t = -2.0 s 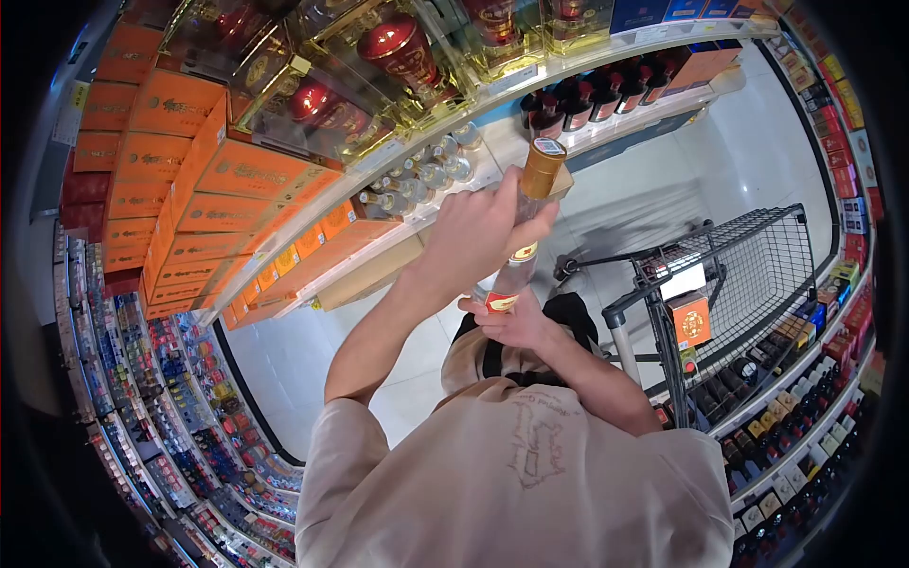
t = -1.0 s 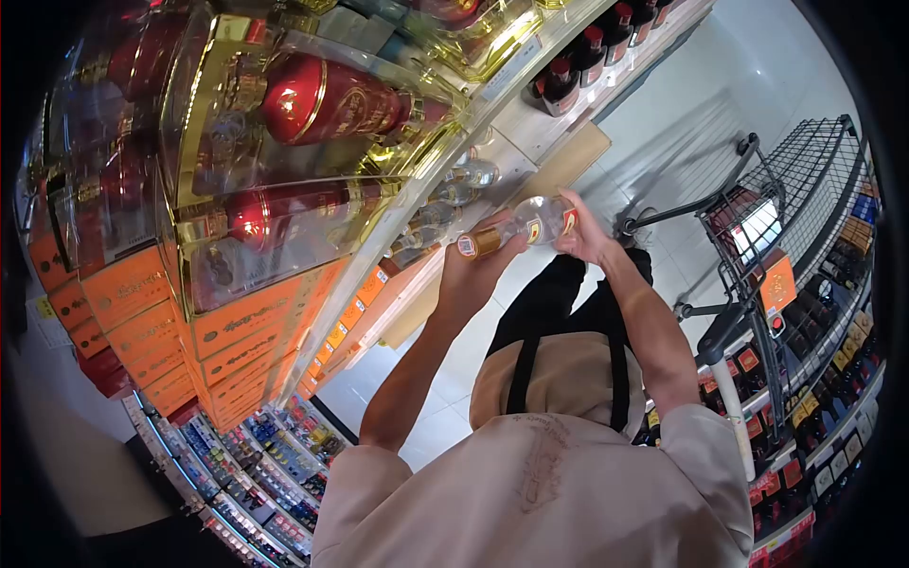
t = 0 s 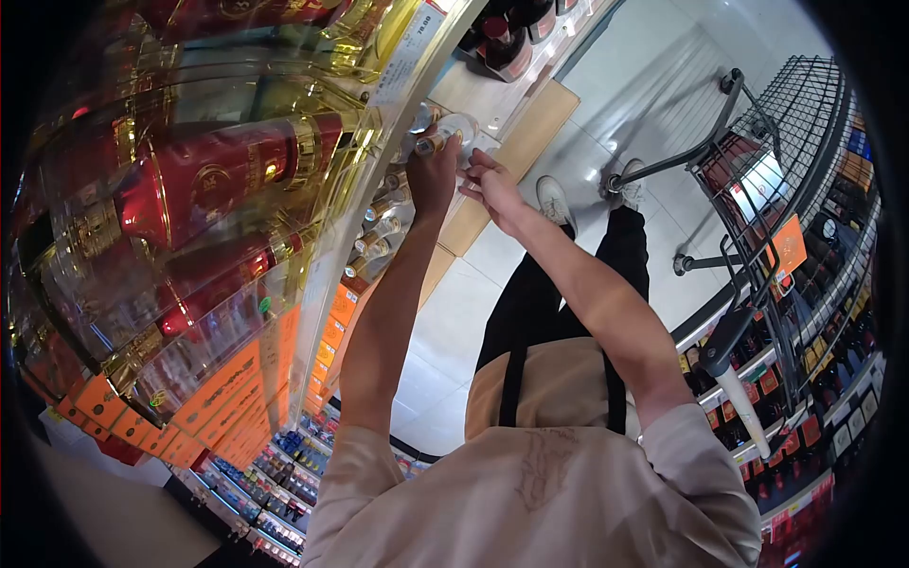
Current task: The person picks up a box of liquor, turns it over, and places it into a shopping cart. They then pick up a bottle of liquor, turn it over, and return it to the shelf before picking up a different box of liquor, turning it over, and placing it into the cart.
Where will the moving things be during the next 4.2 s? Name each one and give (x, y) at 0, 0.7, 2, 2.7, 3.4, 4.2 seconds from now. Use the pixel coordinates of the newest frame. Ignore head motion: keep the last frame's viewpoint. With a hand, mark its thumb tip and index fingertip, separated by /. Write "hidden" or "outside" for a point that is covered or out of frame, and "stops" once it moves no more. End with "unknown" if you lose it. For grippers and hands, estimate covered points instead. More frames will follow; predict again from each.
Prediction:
left hand: (456, 140)/(446, 132) (453, 135)/(441, 130) (449, 140)/(436, 133) (457, 190)/(432, 178) (559, 248)/(568, 235) (754, 432)/(753, 420)
right hand: (468, 169)/(470, 150) (484, 184)/(470, 173) (487, 184)/(468, 179) (499, 205)/(478, 203) (629, 298)/(598, 284) (794, 414)/(790, 397)

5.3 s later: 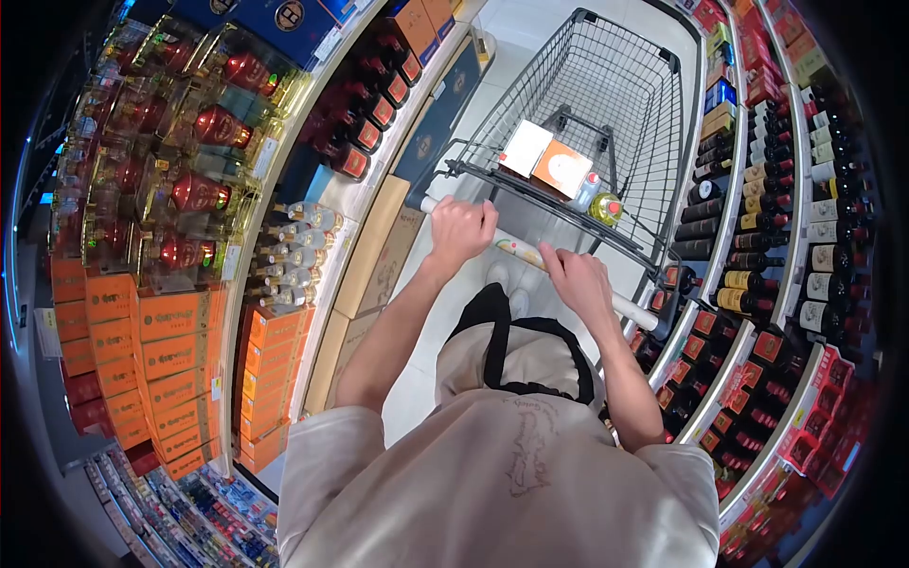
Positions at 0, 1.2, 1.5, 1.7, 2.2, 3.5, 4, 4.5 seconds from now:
black wire shopping cart: (582, 142) (604, 92) (604, 79) (605, 74) (607, 57) (610, 40) (607, 51) (607, 51)
left hand: (489, 203)/(479, 225) (535, 76)/(527, 92) (541, 57)/(534, 71) (544, 46)/(538, 59) (551, 27)/(546, 37) (570, 13)/(563, 20) (554, 17)/(546, 7) (386, 148)/(380, 144)
right hand: (545, 248)/(557, 271) (595, 103)/(601, 126) (601, 85)/(605, 103) (602, 73)/(608, 92) (604, 49)/(609, 69) (614, 28)/(621, 45) (626, 17)/(622, 23) (463, 50)/(462, 60)

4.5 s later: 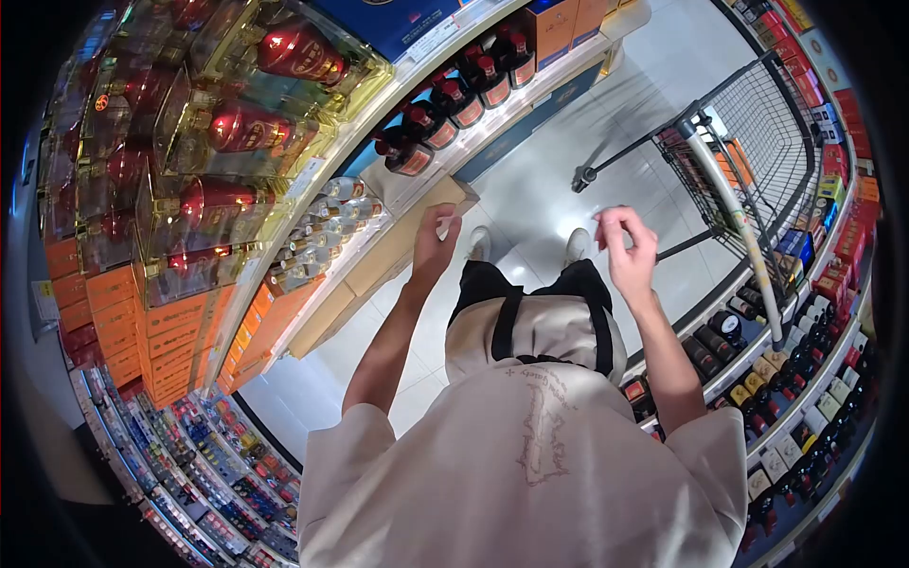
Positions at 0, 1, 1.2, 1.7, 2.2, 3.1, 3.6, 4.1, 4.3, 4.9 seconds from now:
amber liquor bottle with orange label and red cap: (405, 156) (405, 156) (406, 156) (406, 155) (401, 161) (401, 163) (402, 164) (396, 168) (394, 171) (398, 233)
left hand: (457, 219)/(452, 208) (400, 164)/(391, 149) (407, 157)/(399, 145) (406, 149)/(398, 143) (396, 158)/(392, 151) (407, 157)/(400, 157) (403, 156)/(397, 156) (397, 161)/(396, 160) (395, 172)/(393, 167) (370, 220)/(376, 204)
right hand: (612, 212)/(602, 217) (428, 236)/(426, 244) (427, 239)/(426, 248) (433, 235)/(431, 245) (431, 237)/(429, 245) (424, 226)/(420, 235) (413, 206)/(405, 213) (418, 225)/(410, 229) (416, 228)/(408, 232) (463, 201)/(428, 198)

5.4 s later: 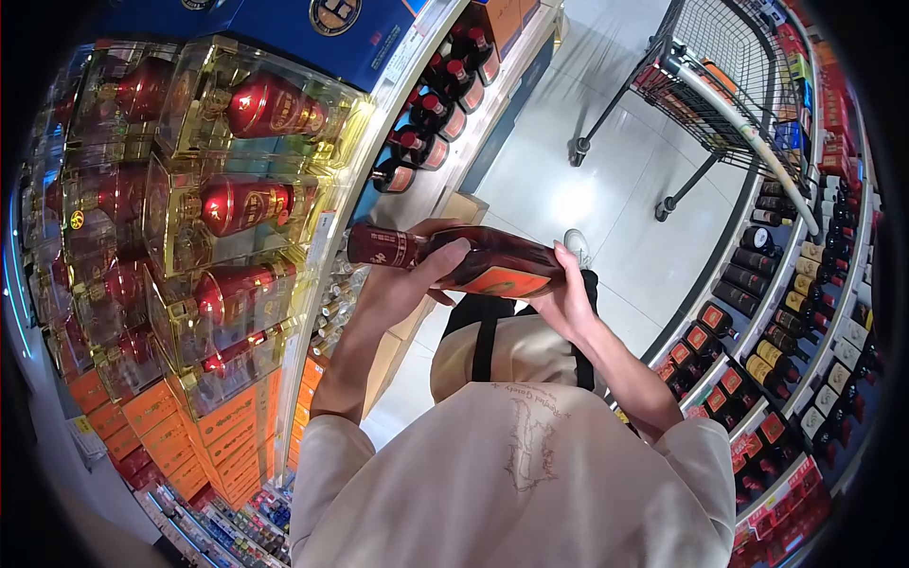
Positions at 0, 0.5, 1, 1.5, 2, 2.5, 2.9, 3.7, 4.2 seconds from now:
amber liquor bottle with orange label and red cap: (483, 261) (616, 280) (709, 308) (735, 308) (737, 299) (727, 294) (728, 292) (736, 290) (736, 296)
left hand: (459, 241)/(460, 225) (651, 219)/(646, 163) (758, 216)/(757, 217) (786, 220)/(789, 234) (794, 199)/(796, 229) (795, 224)/(778, 226) (815, 249)/(773, 207) (811, 281)/(766, 237) (799, 311)/(762, 255)
right hand: (558, 244)/(513, 247) (670, 272)/(607, 269) (735, 303)/(689, 311) (745, 304)/(705, 314) (740, 298)/(704, 312) (739, 289)/(694, 295) (743, 286)/(697, 279) (761, 285)/(729, 256) (762, 293)/(734, 274)

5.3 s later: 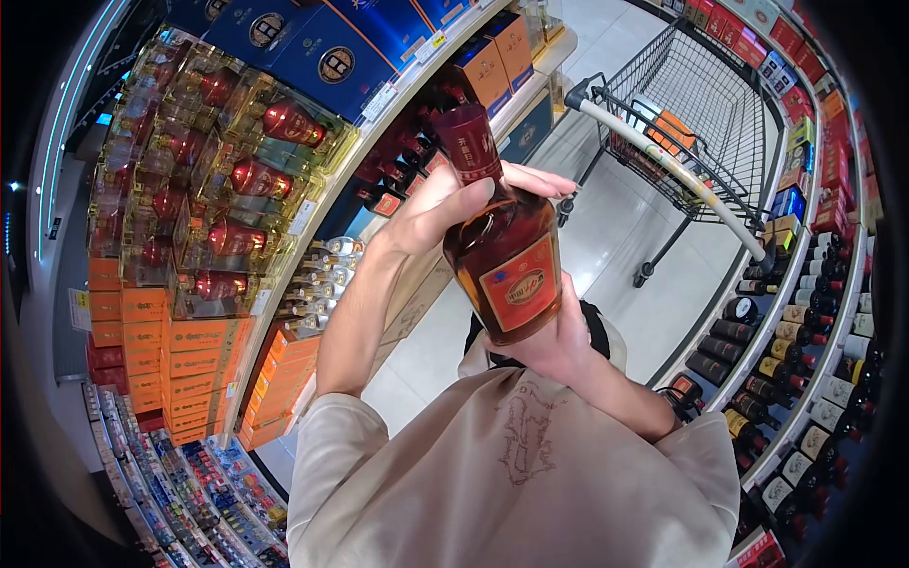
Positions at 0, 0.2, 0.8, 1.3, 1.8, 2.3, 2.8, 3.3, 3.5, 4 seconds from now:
amber liquor bottle with orange label and red cap: (504, 256) (504, 264) (510, 264) (510, 264) (517, 255) (517, 245) (491, 237) (398, 264) (378, 261) (382, 243)
left hand: (488, 190)/(552, 193) (517, 179)/(555, 199) (532, 177)/(556, 199) (535, 191)/(560, 205) (517, 175)/(563, 186) (493, 182)/(532, 187) (460, 175)/(484, 187) (352, 239)/(370, 242) (341, 247)/(354, 245) (360, 235)/(363, 234)
right hand: (554, 275)/(498, 275) (533, 268)/(487, 284) (524, 268)/(485, 290) (533, 267)/(484, 285) (562, 261)/(507, 262) (588, 258)/(535, 246) (560, 244)/(514, 241) (454, 247)/(438, 259) (427, 237)/(412, 251) (414, 214)/(405, 230)

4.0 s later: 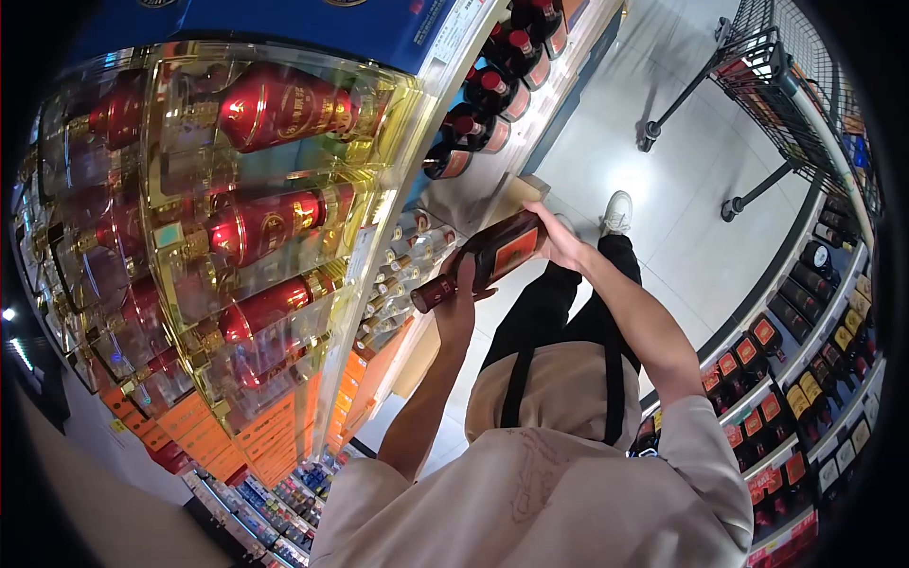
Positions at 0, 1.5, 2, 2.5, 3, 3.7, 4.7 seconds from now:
amber liquor bottle with orange label and red cap: (491, 253) (465, 178) (465, 172) stops
left hand: (465, 260)/(460, 246) (471, 178)/(466, 173) (475, 171)/(468, 167) (471, 167)/(466, 161) (470, 168)/(463, 164) (471, 166)/(460, 164) (463, 178)/(451, 180)
right hand: (529, 198)/(508, 213) (475, 196)/(467, 185) (473, 193)/(469, 179) (470, 190)/(468, 177) (466, 196)/(465, 177) (466, 200)/(477, 177) (467, 200)/(480, 175)

